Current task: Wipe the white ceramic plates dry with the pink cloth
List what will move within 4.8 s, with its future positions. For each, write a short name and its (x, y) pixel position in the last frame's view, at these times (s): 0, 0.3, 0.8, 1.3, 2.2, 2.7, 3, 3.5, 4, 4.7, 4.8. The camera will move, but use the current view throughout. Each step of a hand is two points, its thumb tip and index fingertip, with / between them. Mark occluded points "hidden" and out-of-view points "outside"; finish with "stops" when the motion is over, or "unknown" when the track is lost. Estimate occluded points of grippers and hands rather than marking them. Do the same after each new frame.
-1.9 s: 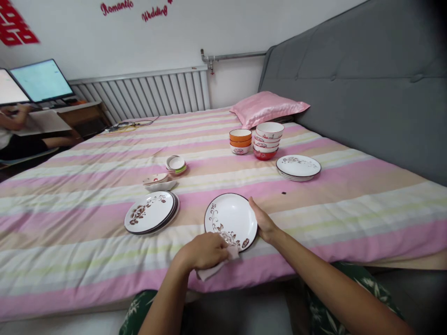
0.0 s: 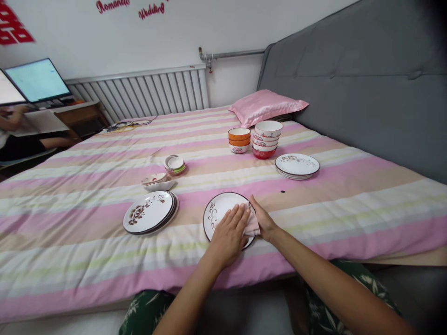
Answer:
pink cloth: (250, 221) (250, 232) (248, 245) (235, 251) (231, 223) (231, 215) (230, 213) (237, 214) (233, 207) (225, 206) (224, 207)
left hand: (245, 235)/(252, 212) (237, 243)/(257, 221) (238, 252)/(258, 248) (226, 253)/(236, 258) (218, 213)/(220, 204) (249, 230)/(238, 207) (244, 227)/(239, 204) (252, 233)/(252, 210) (241, 219)/(244, 201) (230, 214)/(226, 197) (229, 215)/(224, 198)

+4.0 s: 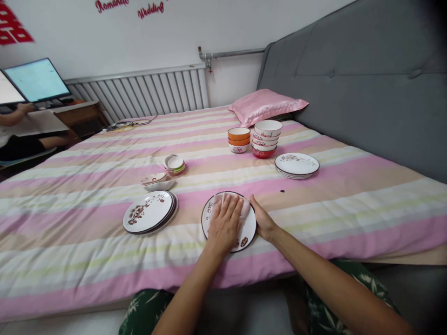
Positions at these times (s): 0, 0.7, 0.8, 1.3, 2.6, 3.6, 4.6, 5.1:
pink cloth: (232, 207) (225, 206) (223, 207) (215, 219) (241, 239) (205, 200) stops
white plate with brown flowers: (229, 221) (229, 222) (229, 222) (229, 222) (229, 222) (243, 199) (309, 164) (304, 164)
left hand: (241, 218)/(243, 200) (229, 214)/(226, 197) (228, 215)/(224, 198) (225, 224)/(218, 210) (245, 248)/(242, 254) (205, 208)/(203, 200) stops
right hand: (247, 196)/(231, 201) (247, 196)/(230, 202) (246, 197)/(231, 203) (247, 198)/(232, 204) (248, 196)/(231, 204) (263, 186)/(260, 185) (324, 164)/(331, 161) (327, 161)/(328, 156)

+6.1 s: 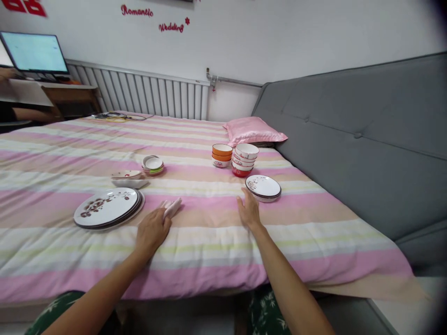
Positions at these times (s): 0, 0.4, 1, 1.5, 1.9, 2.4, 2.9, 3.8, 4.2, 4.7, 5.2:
pink cloth: (172, 207) (191, 214) (221, 207) (234, 203) (240, 200) (235, 206) (197, 214) (175, 220) (176, 231) (193, 227) (209, 222)
white plate with brown flowers: (106, 207) (106, 207) (106, 207) (108, 207) (127, 196) (185, 219) stops
left hand: (168, 216)/(169, 204) (181, 220)/(189, 213) (136, 214)/(123, 204) (127, 215)/(128, 217) (136, 207)/(140, 199) (184, 237)/(186, 220) (171, 218)/(174, 209) (167, 214)/(175, 212) (165, 213)/(176, 211) (169, 214)/(176, 211) (176, 226)/(177, 210)
right hand: (239, 198)/(241, 188) (186, 231)/(191, 212) (218, 205)/(220, 200) (232, 201)/(235, 195) (236, 200)/(239, 193) (231, 205)/(235, 199) (201, 225)/(198, 211) (177, 229)/(169, 221) (182, 232)/(174, 233) (198, 222)/(195, 216) (211, 215)/(211, 210)

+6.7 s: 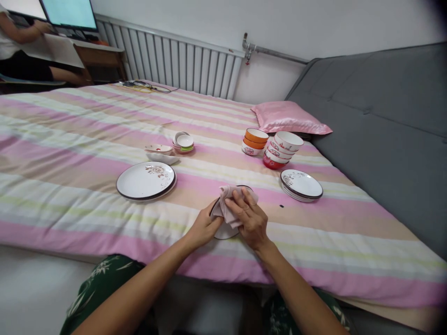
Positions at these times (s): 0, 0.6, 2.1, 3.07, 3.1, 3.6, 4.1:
pink cloth: (233, 204) (239, 201) (231, 230) (231, 195) (230, 195) (223, 214) (216, 234)
left hand: (227, 215)/(231, 196) (225, 211)/(225, 194) (222, 203)/(224, 200) (221, 202)/(226, 192) (222, 203)/(226, 191) (224, 214)/(229, 196) unknown
right hand: (238, 213)/(226, 201) (246, 207)/(237, 193) (242, 231)/(238, 235) (238, 213)/(237, 190) (238, 213)/(236, 191) (234, 224)/(221, 215) (229, 237)/(220, 238)

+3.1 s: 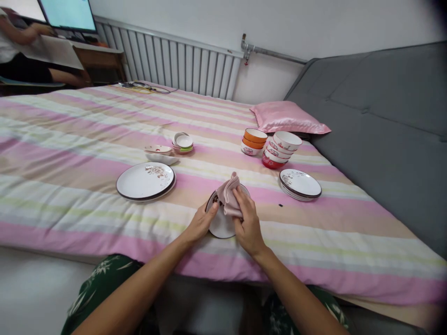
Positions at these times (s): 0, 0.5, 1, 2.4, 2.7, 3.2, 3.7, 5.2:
pink cloth: (229, 195) (222, 213) (216, 233) (244, 192) (247, 203) (250, 209) (253, 207) hidden
white plate with brown flowers: (227, 211) (229, 210) hidden (230, 219) (232, 224) (237, 222) (238, 220) (230, 215)
left hand: (221, 202)/(225, 191) (223, 214)/(228, 196) unknown
right hand: (237, 213)/(235, 191) (233, 223)/(220, 214) (228, 236)/(219, 237) (242, 220)/(239, 196) (236, 222)/(232, 206) (247, 219)/(246, 204) (252, 210)/(249, 201) unknown

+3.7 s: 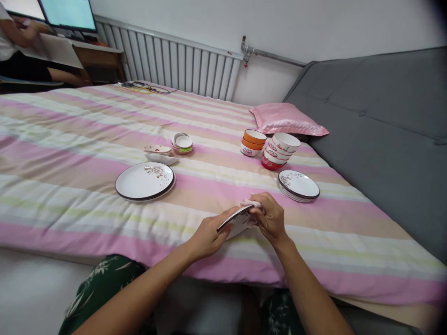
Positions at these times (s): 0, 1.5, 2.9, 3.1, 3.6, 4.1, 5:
pink cloth: (252, 207) hidden (243, 210) (239, 209) (246, 207) (248, 206) (242, 211)
white plate with brown flowers: (237, 221) (230, 215) (230, 210) (230, 211) (230, 207) (227, 203) (223, 198)
left hand: (231, 227)/(242, 208) (225, 215)/(228, 201) (223, 211)/(229, 197) (221, 209)/(231, 203) (220, 205)/(226, 198) (212, 200)/(218, 197) (205, 200)/(207, 201)

